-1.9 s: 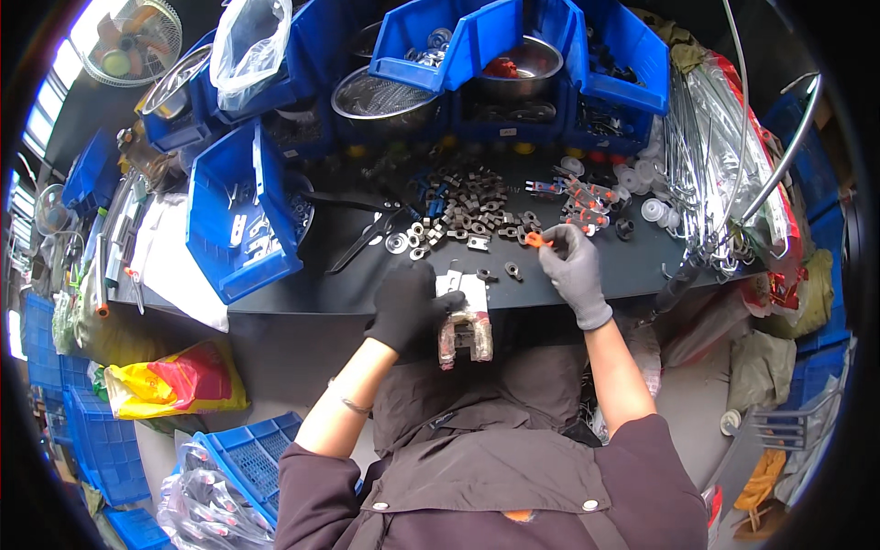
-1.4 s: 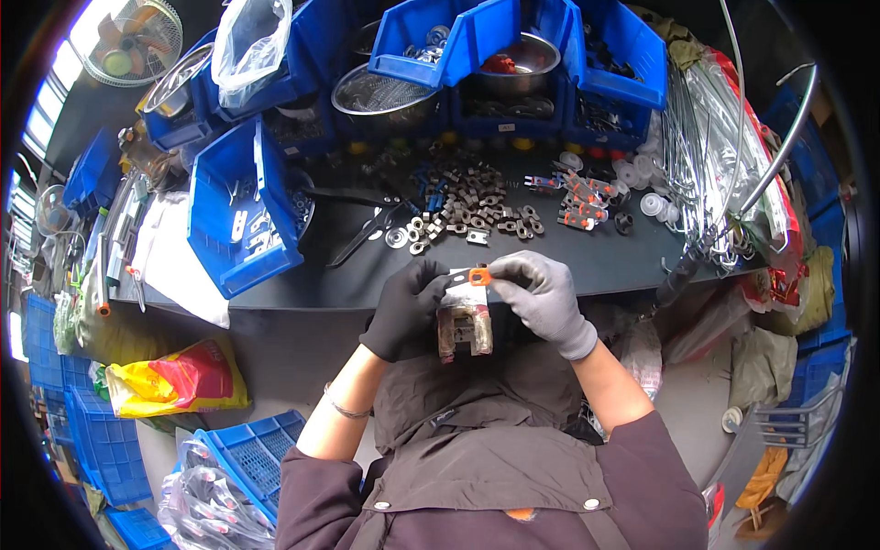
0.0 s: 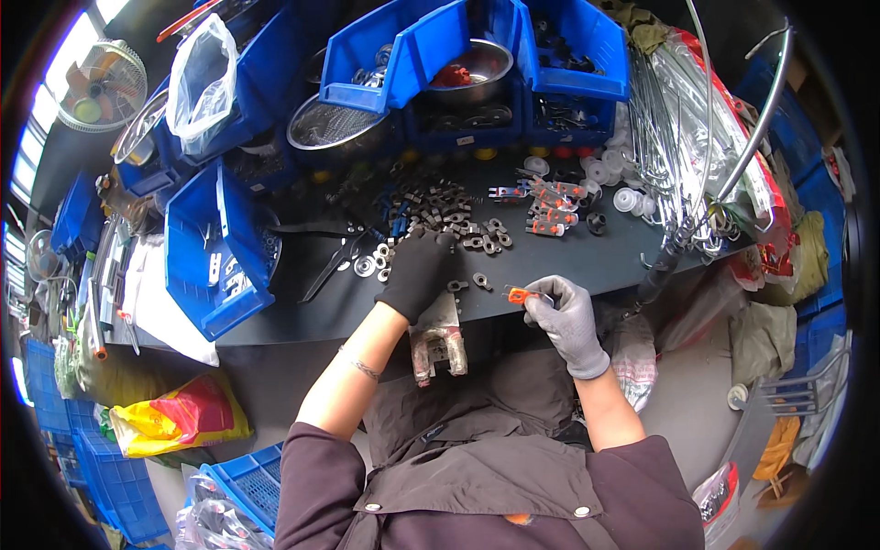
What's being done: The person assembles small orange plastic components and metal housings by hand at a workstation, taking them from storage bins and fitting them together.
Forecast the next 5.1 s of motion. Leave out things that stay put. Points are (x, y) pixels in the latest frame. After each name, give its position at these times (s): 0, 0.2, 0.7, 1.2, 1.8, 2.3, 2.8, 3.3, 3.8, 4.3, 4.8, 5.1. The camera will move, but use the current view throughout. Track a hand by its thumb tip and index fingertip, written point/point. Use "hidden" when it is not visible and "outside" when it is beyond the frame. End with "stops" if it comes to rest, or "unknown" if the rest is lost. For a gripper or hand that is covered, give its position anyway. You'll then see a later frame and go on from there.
orange plastic component: (520, 296) (517, 284) (487, 289) (489, 305) (497, 321) (498, 327) (557, 245) (534, 232) stops
flat metal housing plate: (524, 294) (521, 281) (484, 286) (485, 302) (498, 316) (497, 323) (555, 245) (531, 233) stops
blue bin of metal plates: (217, 250) (217, 250) (217, 250) (217, 250) (217, 250) (217, 250) (217, 250) (222, 246) (214, 237) (87, 212) outside (300, 9)
left hand: (448, 255)/(448, 245) (453, 264)/(456, 255) (454, 300)/(460, 284) (461, 309)/(469, 296) (474, 327)/(480, 317) (491, 321)/(495, 308) (385, 294)/(370, 270) (230, 278)/(239, 263) (211, 281)/(216, 275) (89, 323)/(99, 305) (223, 41)/(234, 45) (265, 31)/(278, 36)
right hand: (528, 299)/(528, 293) (524, 289)/(523, 284) (500, 294)/(500, 287) (504, 309)/(503, 298) (502, 325)/(498, 321) (503, 330)/(505, 331) (575, 239)/(583, 257) (568, 232)/(572, 236) (562, 239)/(567, 244) (556, 244)/(564, 250) (556, 248)/(561, 251) (555, 258)/(561, 261)

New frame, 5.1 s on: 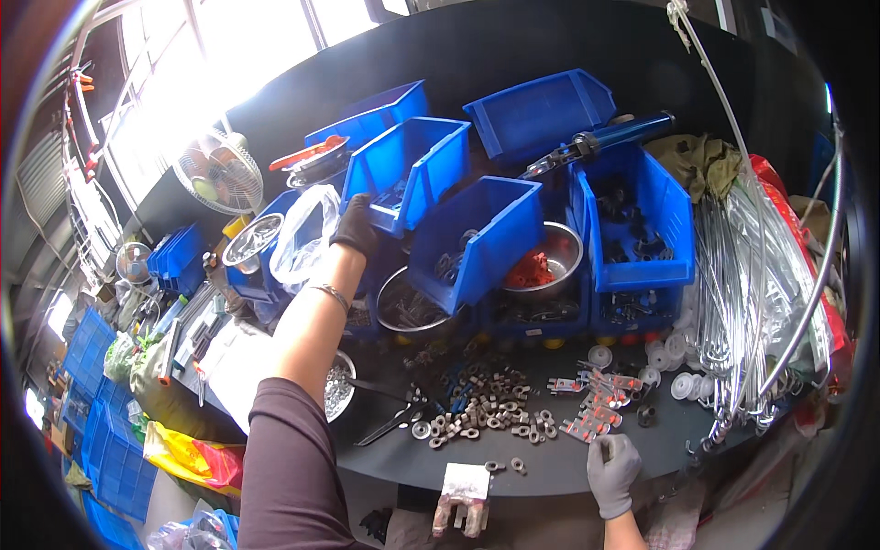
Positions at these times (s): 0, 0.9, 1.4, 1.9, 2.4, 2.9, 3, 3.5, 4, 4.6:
orange plastic component: (579, 430) (579, 430) (579, 430) (579, 430) (579, 430) (579, 430) (579, 430) (579, 430) (579, 406) (483, 453)
flat metal housing plate: (576, 429) (576, 429) (576, 429) (576, 429) (576, 429) (576, 429) (576, 429) (576, 429) (578, 404) (480, 451)
blue bin of metal plates: (407, 173) (462, 186) (444, 174) (438, 188) stops
black-handled pliers: (397, 410) (397, 410) (397, 410) (397, 410) (397, 410) (397, 410) (397, 410) (399, 386) (420, 395) (466, 420)
left hand: (376, 188)/(388, 193) (409, 185)/(407, 200) (412, 170)/(414, 182) (398, 190)/(396, 201) (318, 442)/(312, 420) (444, 415)/(428, 378) (452, 412)/(429, 378) (444, 396)/(429, 386) (420, 387)/(440, 390) (487, 423)/(498, 425)
right hand: (599, 446)/(604, 449) (596, 450)/(600, 454) (598, 448)/(603, 452) (592, 444)/(599, 441) (585, 421)/(586, 409) (598, 407)/(609, 391) (603, 410)/(613, 397) (611, 420)/(616, 408) (585, 422)/(587, 409) (509, 475)/(500, 465)

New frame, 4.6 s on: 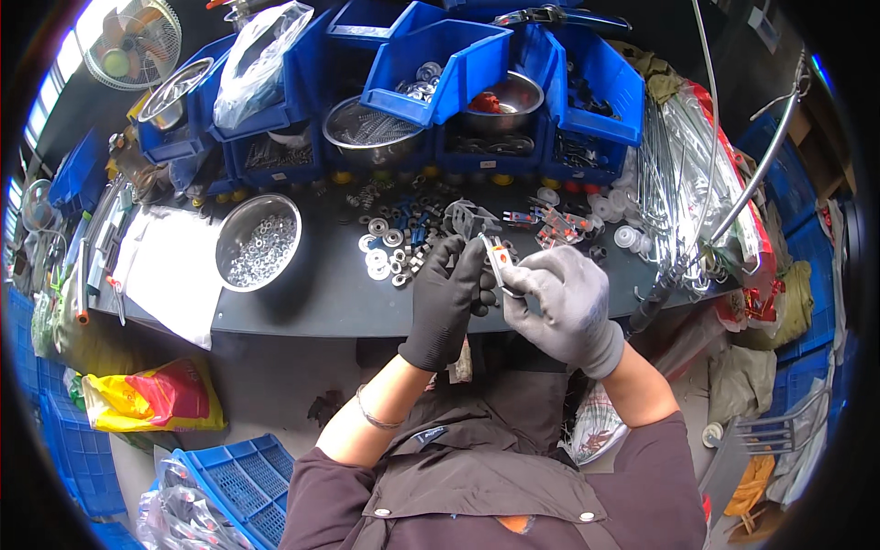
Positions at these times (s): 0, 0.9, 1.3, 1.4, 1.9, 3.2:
orange plastic component: (502, 260) (477, 230) (475, 207) (463, 211) (406, 230) (493, 340)
flat metal housing plate: (496, 258) (474, 231) (473, 209) (461, 214) (407, 232) (492, 338)
black-handled pliers: (463, 231) (454, 220) (447, 211) (449, 206) (398, 218) (482, 299)
left hand: (475, 240)/(479, 247) (474, 220)/(488, 222) (489, 220)/(493, 205) (486, 229)/(485, 204) (418, 253)/(418, 224) (474, 359)/(485, 303)
right hand: (515, 294)/(514, 277) (495, 256)/(495, 243) (492, 247)/(484, 217) (488, 247)/(471, 213) (472, 301)/(463, 283) (618, 299)/(614, 289)

